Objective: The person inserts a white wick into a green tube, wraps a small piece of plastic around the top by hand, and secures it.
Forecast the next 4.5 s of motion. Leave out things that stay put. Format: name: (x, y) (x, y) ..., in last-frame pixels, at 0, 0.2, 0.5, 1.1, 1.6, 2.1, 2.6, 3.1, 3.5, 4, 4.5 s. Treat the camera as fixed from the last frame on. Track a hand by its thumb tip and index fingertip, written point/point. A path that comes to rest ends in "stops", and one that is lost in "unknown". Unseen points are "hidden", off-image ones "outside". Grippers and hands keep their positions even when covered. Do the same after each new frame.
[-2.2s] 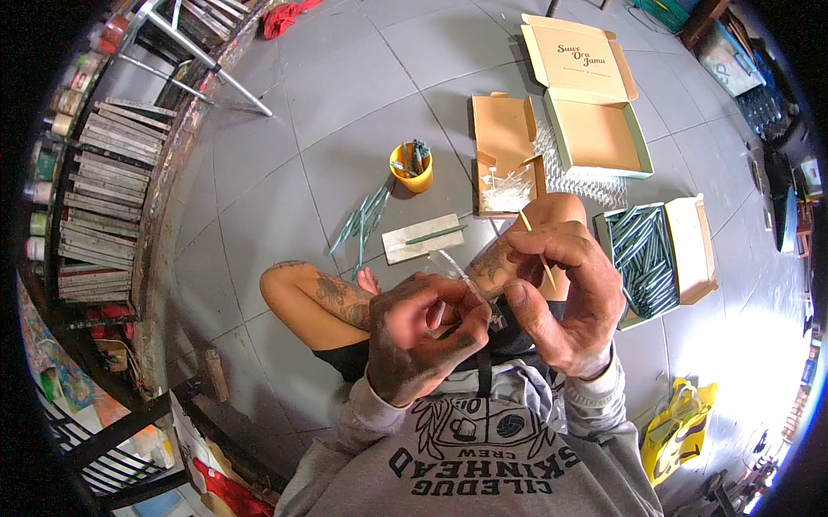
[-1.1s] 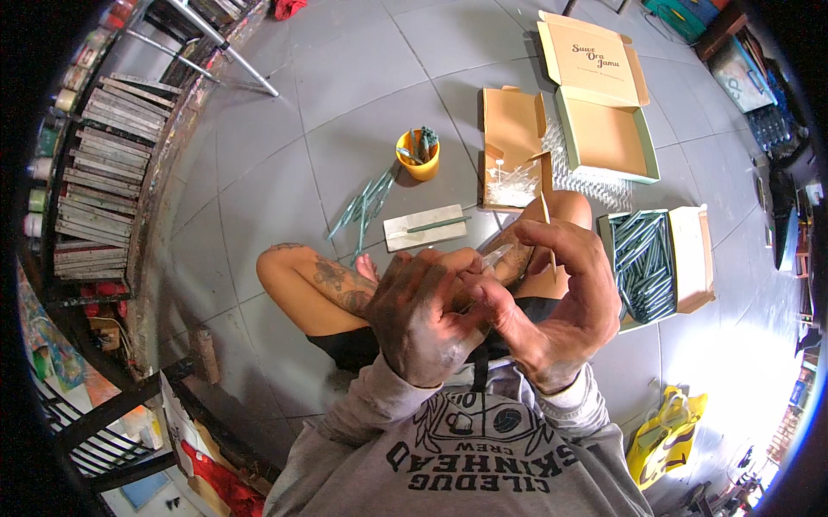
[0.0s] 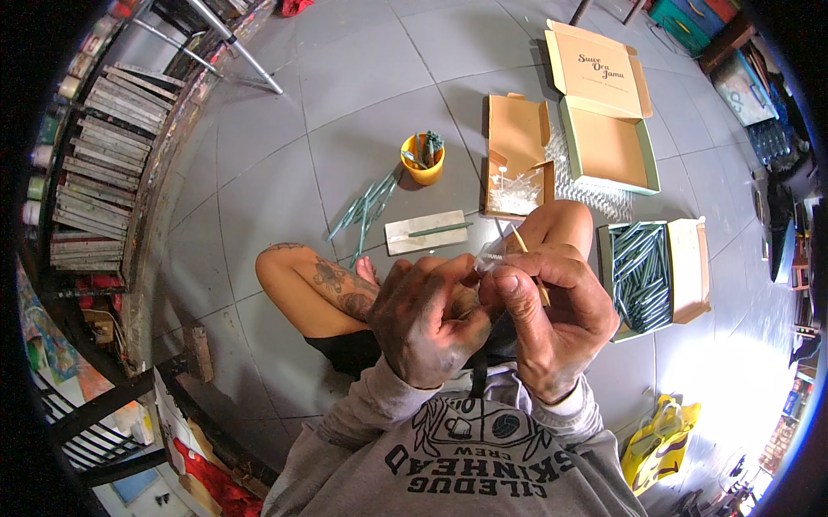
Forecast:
wooden toothpick: (530, 264) (531, 263) (538, 266) (533, 296) (536, 296) (537, 285) (543, 281) (550, 278) (555, 267) (561, 260) (564, 257)
clear sticker with white print: (489, 260) (492, 263) (518, 277) (516, 303) (512, 305) (452, 279) (448, 273) (445, 276) (443, 281) (441, 286) (439, 290)
translucent backing strip: (489, 262) (492, 264) (518, 278) (518, 303) (515, 305) (495, 289) (499, 283) (505, 281) (515, 285) (521, 290) (522, 291)
left hand: (478, 296)/(469, 264) (480, 295)/(473, 269) (488, 309)/(481, 282) (503, 324)/(510, 302) (492, 319)/(491, 301) (404, 279)/(421, 273) (383, 274)/(412, 261) (383, 276)/(412, 266) (387, 281)/(437, 261) (391, 278)/(420, 274) (396, 279)/(424, 277)
right hand: (498, 279)/(515, 266) (510, 279)/(514, 271) (544, 285)/(539, 277) (525, 314)/(527, 301) (522, 312)/(530, 300) (529, 298)/(532, 289) (535, 296)/(537, 285) (545, 288)/(548, 279) (557, 281)/(555, 275) (566, 274)/(562, 270) (571, 269)/(565, 269)

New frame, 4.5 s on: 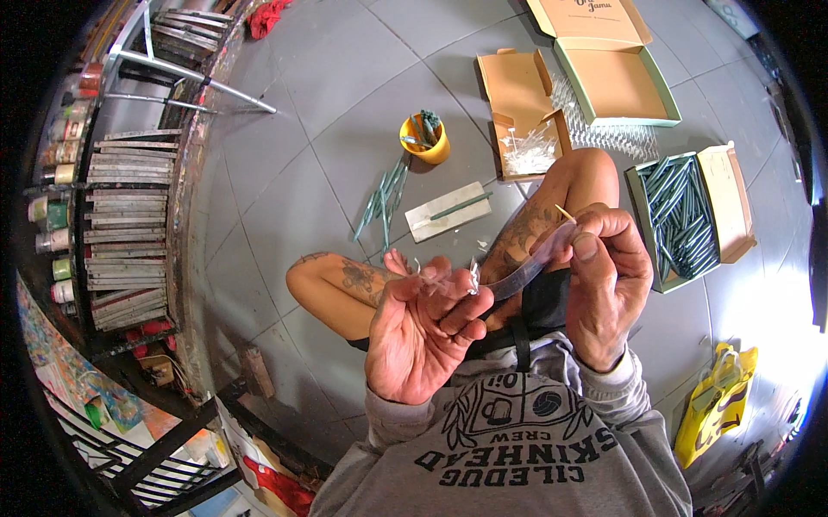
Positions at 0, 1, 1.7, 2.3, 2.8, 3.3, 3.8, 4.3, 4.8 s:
wooden toothpick: (574, 221) (580, 212) (589, 206) (582, 220) (589, 206) (590, 200) (593, 196) (597, 195) (600, 194)
clear sticker with white print: (445, 280) (451, 302) (438, 300) (437, 307) (433, 317) (428, 324) stops
translucent backing strip: (532, 268) (537, 266) (535, 261) (543, 282) (538, 273) (533, 268) (529, 263) stops
left hand: (401, 276)/(423, 271) (396, 293)/(443, 262) (400, 303)/(411, 259) (394, 304)/(404, 255) (383, 310)/(429, 294) (387, 307)/(425, 302) (393, 303)/(405, 316) (392, 303)/(417, 306) (387, 304)/(404, 309)
right hand: (584, 233)/(578, 234) (590, 228)/(581, 227) (601, 223)/(589, 224) (594, 236)/(583, 236) (599, 223)/(590, 222) (599, 214)/(592, 215) (602, 209)/(594, 210) unknown

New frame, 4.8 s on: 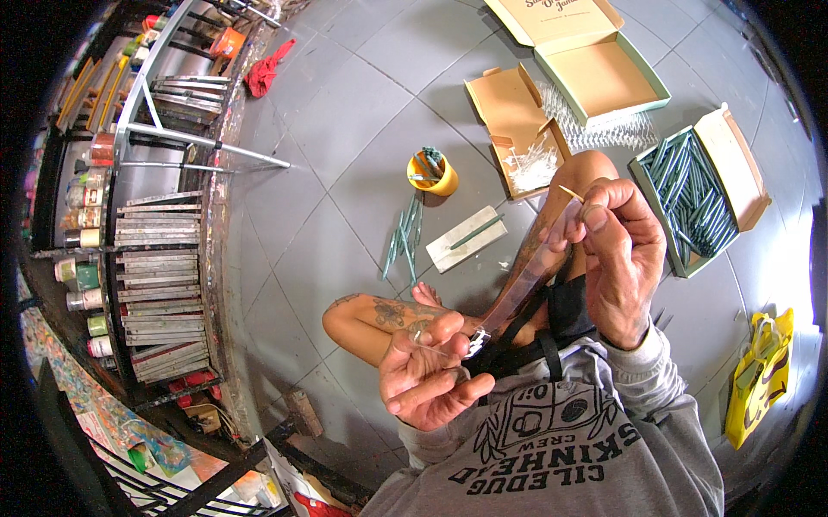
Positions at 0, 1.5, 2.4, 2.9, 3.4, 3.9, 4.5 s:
wooden toothpick: (582, 200) (667, 242) (556, 266) (546, 272) (513, 285) hidden hidden
clear sticker with white print: (448, 349) (470, 306) (467, 312) (481, 301) (491, 322) (460, 366) (479, 433)
left hand: (410, 334)/(424, 337) (420, 309)/(447, 304) (430, 310)/(451, 305) (468, 318)/(470, 310) (493, 334)/(479, 316) (431, 384)/(424, 380) (468, 460)/(464, 490)
right hand: (594, 211)/(586, 212) (668, 263)/(667, 252) (540, 312)/(544, 272) (520, 324)/(522, 280) (519, 318)/(503, 301) (580, 281)/(572, 264) (512, 355)/(493, 372)

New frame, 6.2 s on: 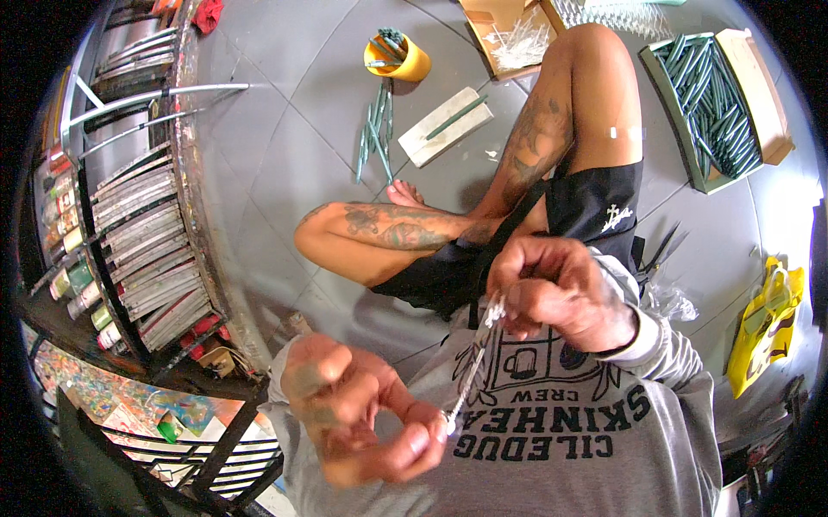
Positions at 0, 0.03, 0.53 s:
clear sticker with white print: (474, 364) (476, 355) (378, 268)
left hand: (443, 408)/(441, 431) (439, 395)/(437, 423) (401, 244)/(303, 293)
right hand: (509, 295)/(508, 299) (516, 285)/(516, 289) (210, 383)/(416, 211)

